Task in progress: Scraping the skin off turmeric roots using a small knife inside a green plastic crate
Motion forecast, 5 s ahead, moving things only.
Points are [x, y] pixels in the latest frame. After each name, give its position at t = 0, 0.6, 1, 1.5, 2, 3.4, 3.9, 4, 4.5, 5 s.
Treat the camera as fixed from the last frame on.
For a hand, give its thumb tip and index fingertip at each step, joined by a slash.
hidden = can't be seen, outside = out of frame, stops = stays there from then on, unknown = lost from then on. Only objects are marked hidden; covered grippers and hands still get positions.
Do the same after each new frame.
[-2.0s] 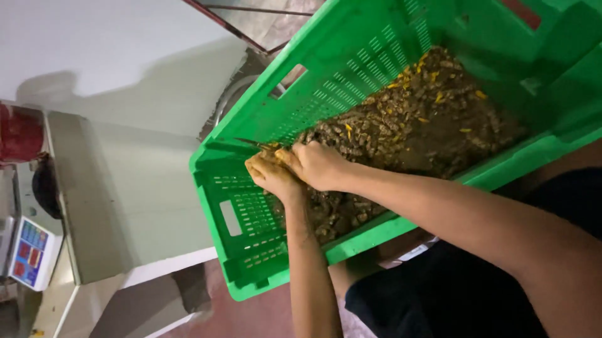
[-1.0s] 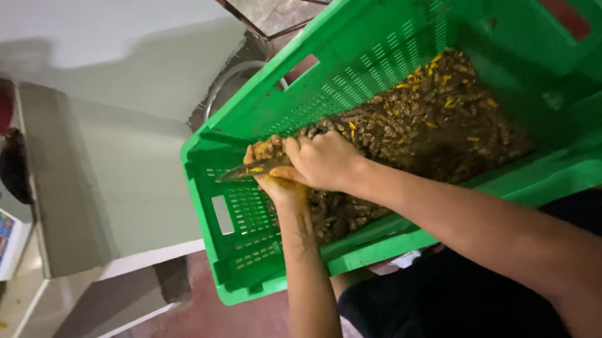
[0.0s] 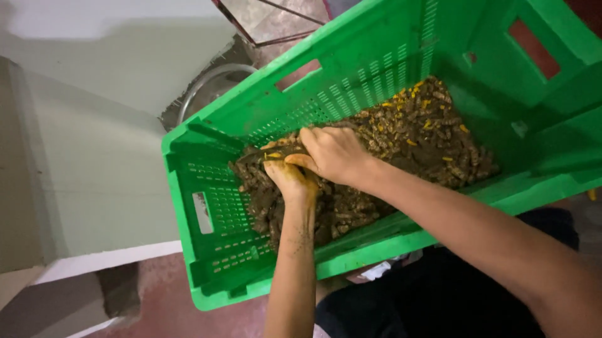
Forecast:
small knife: [286, 152] [297, 118] [290, 142] [293, 163] [293, 164] [307, 176] [313, 96] [309, 101] [306, 141] [307, 147]
stubby turmeric piece: [285, 150] [307, 150] [297, 141] [301, 145] [299, 143] [307, 155] [322, 150] [312, 147] [300, 134] [294, 139]
left hand: [278, 135]/[287, 142] [289, 126]/[302, 136] [265, 127]/[294, 131] [289, 129]/[308, 127] [287, 130]/[302, 124] [325, 156]/[313, 136] [313, 125]/[319, 128] [308, 120]/[311, 141] [280, 117]/[302, 127] [266, 126]/[298, 127]
right hand: [287, 163]/[310, 142] [305, 133]/[326, 114] [294, 145]/[299, 123] [300, 170]/[312, 138] [299, 171]/[314, 130] [311, 187]/[318, 142] [322, 101]/[343, 92] [312, 116]/[335, 98] [312, 152]/[323, 132] [308, 154]/[325, 140]

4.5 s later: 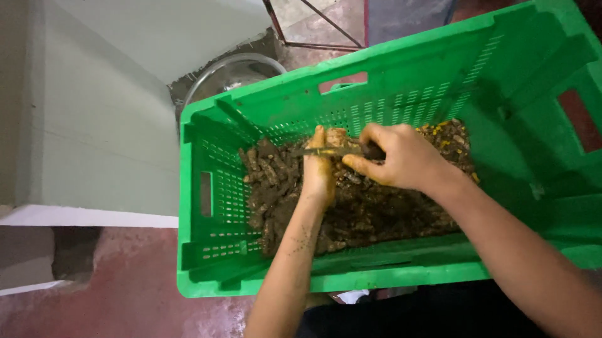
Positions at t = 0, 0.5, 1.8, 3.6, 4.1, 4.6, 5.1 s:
small knife: [346, 150] [344, 157] [395, 119] hidden hidden hidden [437, 87]
stubby turmeric piece: [336, 142] [332, 145] [372, 131] hidden hidden hidden hidden
long turmeric root: hidden hidden hidden hidden hidden [347, 152] [384, 137]
left hand: [321, 119]/[339, 136] [308, 125]/[339, 135] [367, 151]/[357, 142] [342, 179]/[341, 159] [332, 179]/[341, 163] [348, 157]/[350, 154] [367, 129]/[365, 108]
right hand: [350, 163]/[365, 146] [345, 164]/[362, 154] [379, 121]/[380, 126] unknown

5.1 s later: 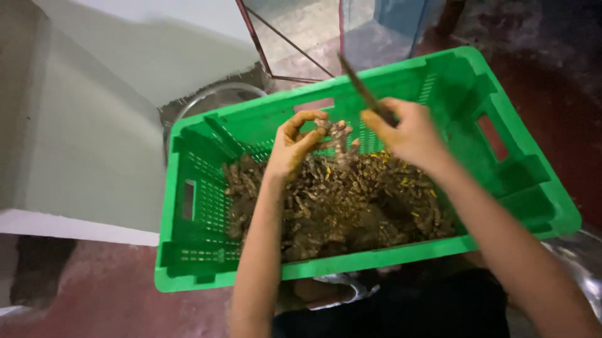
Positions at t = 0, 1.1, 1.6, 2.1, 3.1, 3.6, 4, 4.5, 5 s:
small knife: [371, 99] [343, 123] [351, 116] [351, 118] [342, 131] [339, 147] [335, 154] [332, 140] [327, 148]
long turmeric root: [339, 138] [317, 135] [339, 142] [336, 142] [329, 150] [330, 140] [328, 141] [320, 141] [324, 134]
left hand: [325, 131]/[324, 116] [297, 116]/[321, 121] [339, 124]/[341, 126] [327, 120]/[318, 123] [329, 132]/[335, 148] [327, 124]/[338, 139] [335, 126]/[345, 133] [315, 111]/[328, 100] [316, 115]/[318, 100]
right hand: [363, 117]/[370, 126] [337, 138]/[346, 139] [335, 130]/[343, 143] [338, 131]/[344, 145] [326, 143]/[335, 161] [331, 156]/[334, 147] [342, 168]/[336, 148] [330, 149]/[346, 148] [330, 151]/[338, 138]

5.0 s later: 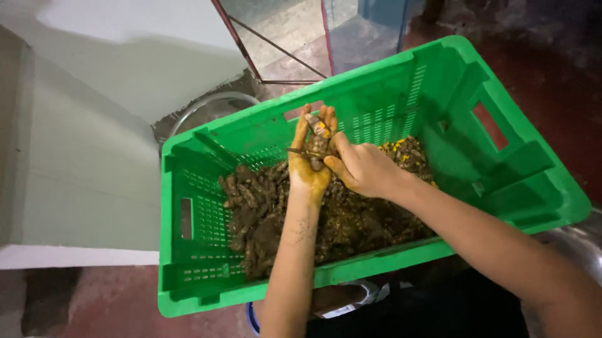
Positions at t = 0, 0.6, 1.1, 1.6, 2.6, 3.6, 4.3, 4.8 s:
small knife: [322, 156] [321, 179] [320, 176] [313, 172] [329, 146] [329, 150] [328, 166] [333, 139]
left hand: [308, 122]/[308, 106] [305, 122]/[308, 102] [302, 127]/[301, 109] [305, 124]/[306, 106] [294, 131]/[305, 114] [312, 130]/[311, 108] [309, 126]/[312, 107] [314, 134]/[309, 111]
right hand: [326, 160]/[333, 145] [326, 185]/[335, 169] [317, 176]/[331, 156] [318, 180]/[329, 163] [332, 153]/[332, 143] [341, 159]/[333, 150] [335, 172]/[329, 162] [343, 152]/[343, 143]

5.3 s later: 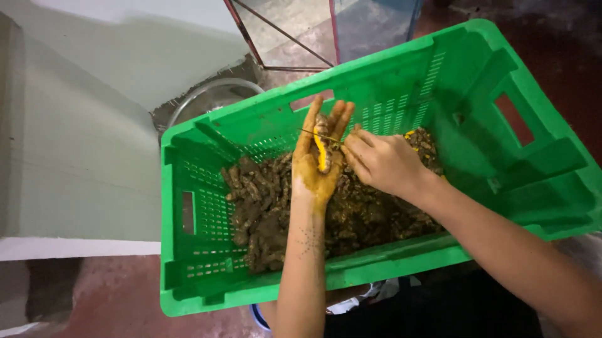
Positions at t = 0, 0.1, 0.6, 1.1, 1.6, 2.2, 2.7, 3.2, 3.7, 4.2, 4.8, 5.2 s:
small knife: [339, 141] [341, 139] [345, 144] [337, 151] [336, 156] [330, 158] [328, 154] [328, 158] [322, 164] [333, 156] [346, 168] [343, 169]
long turmeric root: [322, 145] [324, 147] [325, 155] [326, 152] [325, 155] [321, 150] [318, 150] [316, 151] [313, 146] [318, 146] [329, 150] [333, 151]
left hand: [308, 120]/[321, 99] [316, 123]/[321, 99] [326, 129]/[328, 110] [328, 126]/[334, 110] [325, 130]/[333, 111] [315, 127]/[329, 109] [312, 125]/[324, 109] [311, 127]/[322, 116] [309, 127]/[310, 117] [314, 127]/[309, 111] [326, 129]/[323, 112] [332, 131]/[332, 110]
right hand: [349, 151]/[346, 138] [350, 147]/[346, 131] [352, 153]/[349, 141] [344, 160]/[340, 148] [344, 164]/[338, 151] [333, 167]/[331, 155] [335, 169]/[331, 154] [336, 168]/[331, 156] [337, 175]/[331, 162] [344, 167]/[337, 157] [350, 180]/[351, 168] [351, 178]/[350, 172]

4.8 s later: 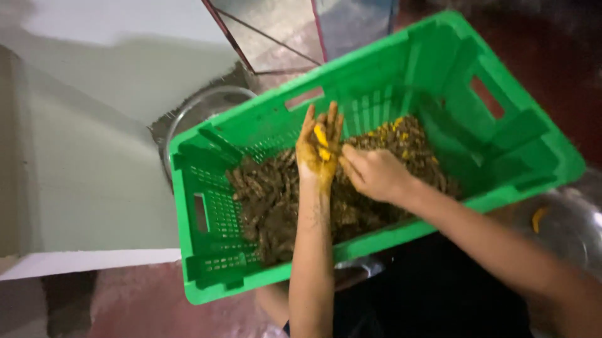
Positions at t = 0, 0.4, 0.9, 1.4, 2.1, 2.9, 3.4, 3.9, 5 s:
small knife: [339, 154] [336, 154] [331, 160] [331, 176] [330, 171] [334, 175] [339, 172] [338, 165] [345, 135]
long turmeric root: [322, 140] [326, 140] [325, 140] [303, 148] [325, 138] [331, 136] [335, 141] [334, 135] [348, 155]
left hand: [317, 121]/[313, 105] [323, 122]/[320, 103] [297, 125]/[317, 108] [298, 125]/[298, 131] [314, 118]/[324, 103] [323, 116]/[338, 102] [329, 131]/[339, 106] [329, 120]/[340, 100] [341, 133]/[349, 114]
right hand: [344, 164]/[343, 153] [344, 161]/[342, 157] [339, 168]/[329, 154] [338, 184]/[339, 164] [333, 179]/[350, 158] [333, 188]/[349, 156] [333, 182]/[347, 153] [351, 155]/[353, 148] [362, 133]/[367, 122]

